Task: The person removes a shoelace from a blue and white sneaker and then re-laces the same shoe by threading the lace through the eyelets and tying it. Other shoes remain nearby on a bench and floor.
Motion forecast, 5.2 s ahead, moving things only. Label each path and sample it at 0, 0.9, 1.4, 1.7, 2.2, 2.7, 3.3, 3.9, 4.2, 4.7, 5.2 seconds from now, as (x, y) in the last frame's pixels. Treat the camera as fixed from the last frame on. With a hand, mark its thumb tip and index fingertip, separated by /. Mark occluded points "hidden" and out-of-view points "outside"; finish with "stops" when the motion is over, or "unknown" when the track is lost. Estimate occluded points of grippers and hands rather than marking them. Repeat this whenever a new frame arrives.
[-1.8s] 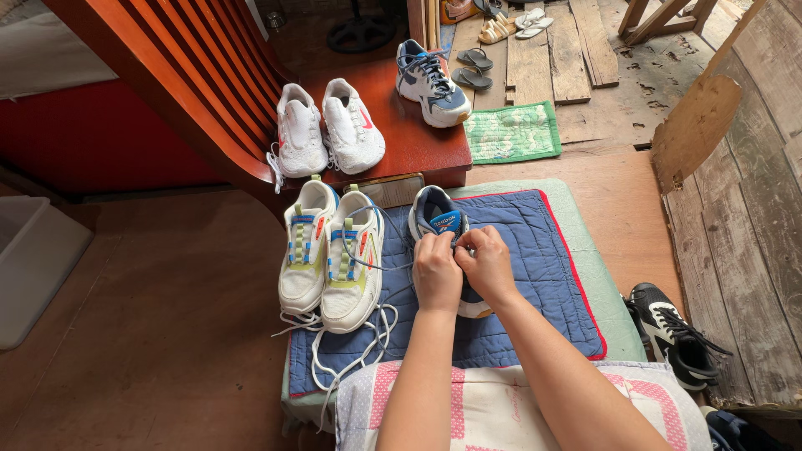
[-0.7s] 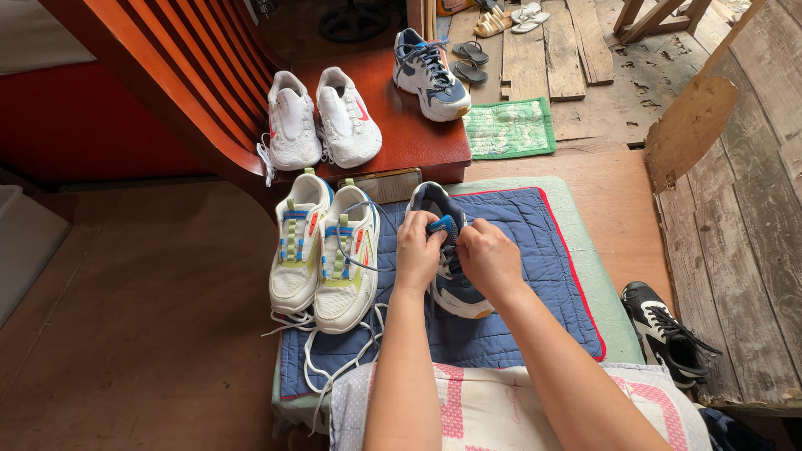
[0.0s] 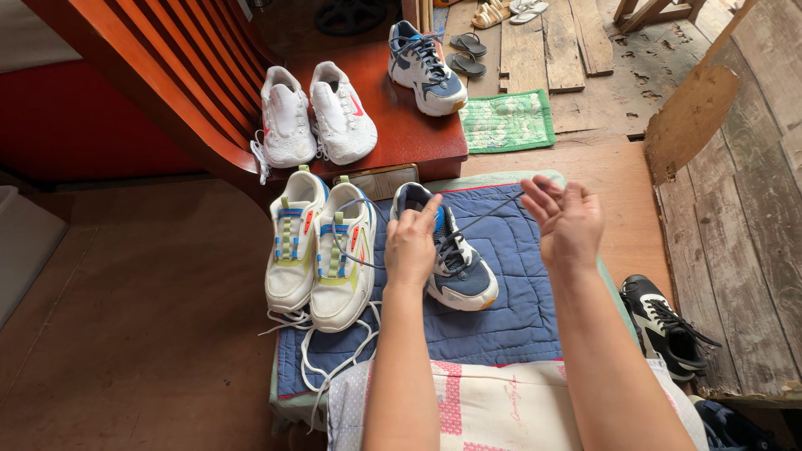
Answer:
blue shoelace: (454, 238) (453, 249) (450, 248) (451, 252) (446, 254) (448, 254) (448, 257) (456, 252) (456, 251) (451, 255) (459, 246)
left hand: (434, 224)/(439, 201) (419, 232)/(413, 238) (426, 252)/(420, 253) (429, 251)/(422, 256) (428, 250)/(424, 250) (433, 252)/(426, 253) (434, 237)/(442, 228) (458, 250)/(461, 252) (434, 235)/(441, 239) (450, 236)/(458, 230) (447, 243)/(451, 244)
right hand: (574, 183)/(564, 183) (535, 197)/(535, 187) (499, 211)/(496, 210) (509, 218)/(516, 203) (464, 253)/(471, 247) (464, 254)/(472, 251) (465, 248)/(470, 246) (463, 243)/(462, 253) (476, 239)/(475, 256) (464, 258)/(466, 260) (501, 241)/(503, 242)

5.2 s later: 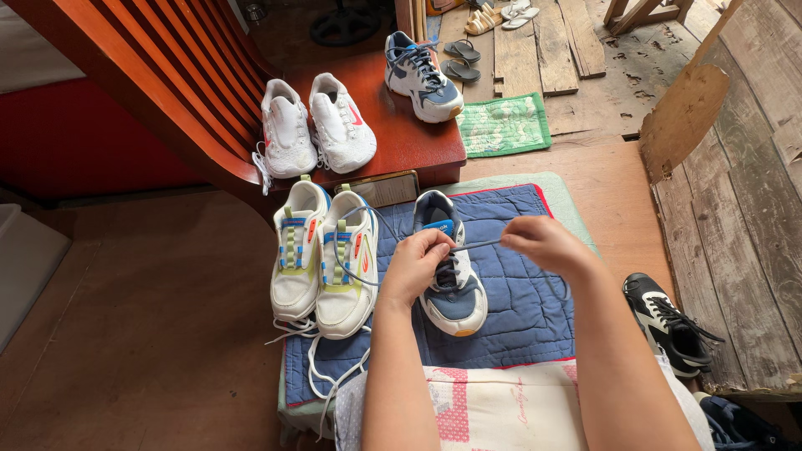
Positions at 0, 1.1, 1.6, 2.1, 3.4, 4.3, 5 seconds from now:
blue shoelace: (460, 248) (459, 231) (449, 253) (451, 254) (444, 245) (449, 247) (457, 253)
left hand: (448, 246)/(452, 246) (439, 235)/(444, 241) (445, 246)/(442, 248) (429, 251)/(430, 257) (369, 240)/(378, 250) (448, 242)/(445, 240) (458, 251)/(454, 249)
right hand: (501, 241)/(503, 242) (490, 231)/(491, 225) (454, 255)/(456, 250) (479, 243)/(475, 234) (507, 242)/(511, 244) (454, 248)/(455, 231) (471, 252)/(462, 239)

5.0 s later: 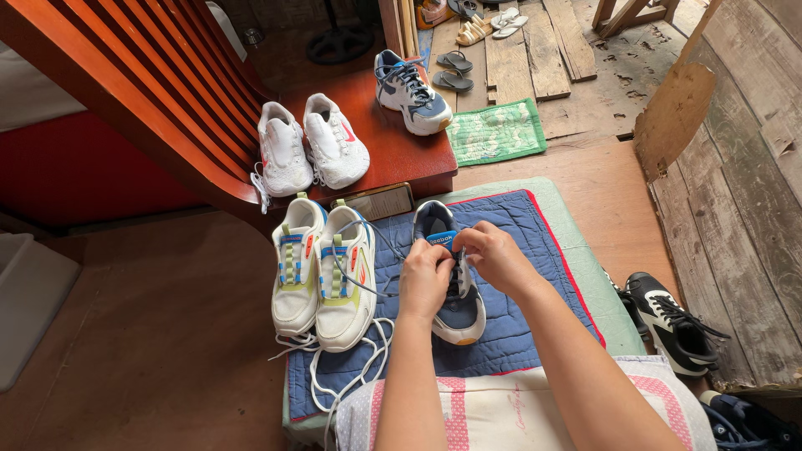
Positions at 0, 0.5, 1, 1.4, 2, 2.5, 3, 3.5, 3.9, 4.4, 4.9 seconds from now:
blue and white sneaker: (449, 274) (456, 275) (454, 275) (452, 274) (450, 274) (451, 273) (457, 273) (458, 272) (477, 272) stops
blue shoelace: (452, 261) (457, 262) (456, 262) (456, 262) (464, 256) (459, 256) (460, 259) (464, 257) (481, 256) (484, 264) (485, 262)
left hand: (453, 259)/(449, 257) (452, 261)/(450, 261) (456, 259)/(456, 255) (455, 261)/(453, 260) (453, 264)/(453, 261) (447, 269)/(448, 260) (452, 262)/(449, 256) (446, 264)/(445, 258) (456, 268)/(454, 264) (477, 273)/(478, 256) (475, 270)/(470, 266)
right hand: (466, 259)/(457, 247) (467, 263)/(460, 249) (466, 265)/(456, 246) (466, 254)/(466, 234) (554, 203)/(552, 188) (501, 232)/(502, 231) (476, 259)/(477, 242) (497, 239)/(495, 240) (535, 224)/(529, 219) (489, 252)/(493, 249) (506, 237)/(506, 242)

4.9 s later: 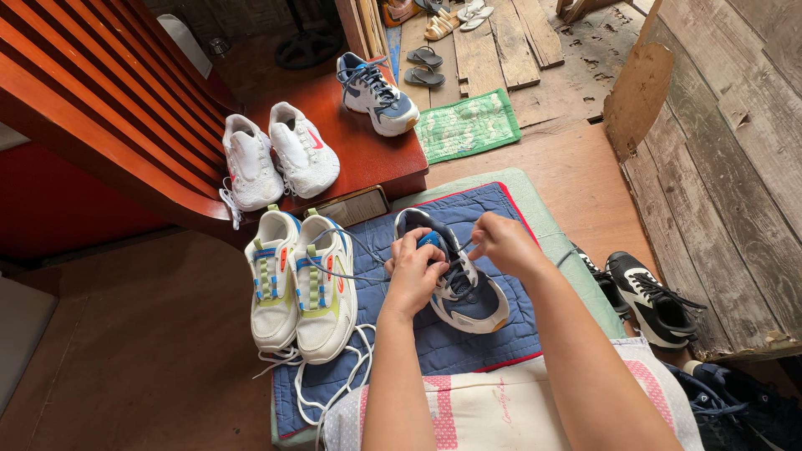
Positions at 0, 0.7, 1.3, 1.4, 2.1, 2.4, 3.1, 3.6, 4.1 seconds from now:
blue shoelace: (457, 261) (457, 261) (461, 262) (461, 261) (454, 266) (451, 269) (451, 272) (445, 270) (437, 271)
left hand: (448, 270)/(443, 265) (447, 257)/(447, 259) (450, 260)/(445, 260) (448, 256)/(447, 255) (433, 241)/(426, 230) (427, 239)/(423, 232) (415, 248)/(401, 253) (428, 275)/(417, 281) (413, 267)/(402, 272)
right hand: (476, 233)/(476, 238) (461, 241)/(466, 240) (466, 250)/(469, 243) (468, 247)/(470, 241) (464, 238)/(463, 240) (458, 244)/(458, 246) (459, 246)/(458, 244) stops

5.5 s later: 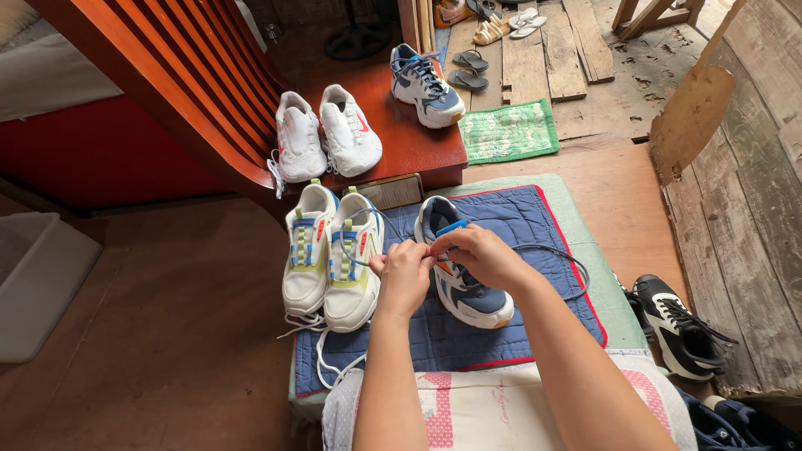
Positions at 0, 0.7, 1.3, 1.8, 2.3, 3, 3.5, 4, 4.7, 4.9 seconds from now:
blue shoelace: (437, 256) (445, 250) (452, 241) (457, 245) (462, 242) (466, 250) (463, 250) (480, 247) (474, 231) (476, 235)
left hand: (435, 257)/(435, 256) (434, 250)/(433, 254) (434, 244)/(434, 247) (452, 242)/(451, 245) (447, 229)/(451, 241) (458, 261)/(457, 258) (460, 251)/(452, 249) (473, 251)/(472, 246) (425, 239)/(423, 240) (421, 239)/(420, 237)
right hand: (450, 258)/(435, 250) (451, 252)/(453, 248) (466, 245)/(464, 235) (455, 248)/(459, 241) (468, 241)/(470, 235) (477, 237)/(478, 239) (472, 245)/(467, 225) (490, 231)/(492, 232) (533, 211)/(532, 213) (537, 217)/(541, 218)

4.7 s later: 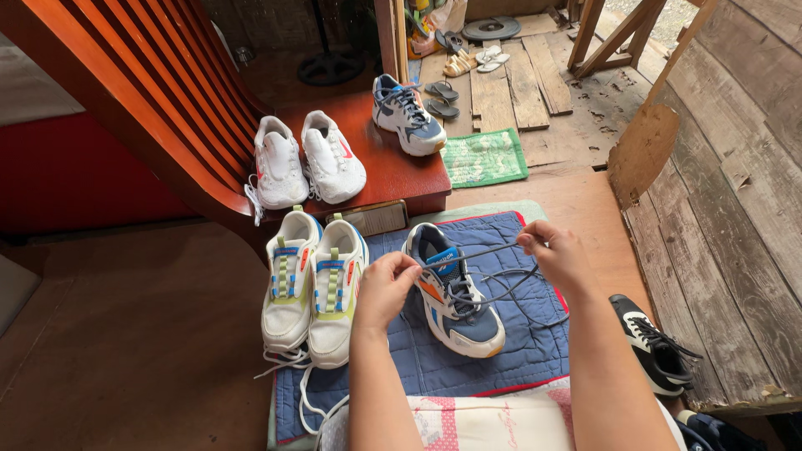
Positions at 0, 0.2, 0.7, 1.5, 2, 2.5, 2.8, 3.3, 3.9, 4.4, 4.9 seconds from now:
blue shoelace: (466, 258) (468, 262) (447, 270) (436, 283) (434, 283) (435, 286) (433, 286) (432, 288) (420, 286) (428, 290) (411, 287)
left hand: (418, 268)/(416, 268) (414, 268)/(413, 266) (436, 268)/(435, 260) (425, 283)/(428, 273) (427, 279)/(418, 266) (427, 290)/(428, 284) (427, 289)/(427, 283) (424, 284)/(421, 285) (382, 269)/(373, 266) (413, 289)/(407, 292) (304, 285)/(304, 288)
right hand: (522, 238)/(520, 239) (525, 244)/(529, 244) (460, 275)/(455, 268) (452, 280)/(447, 280) (451, 286)/(446, 280) (452, 285)/(444, 279) (443, 283)/(441, 279) (443, 284)/(440, 280) (441, 286)/(443, 283) (440, 287)/(446, 285) (440, 280)/(444, 285)

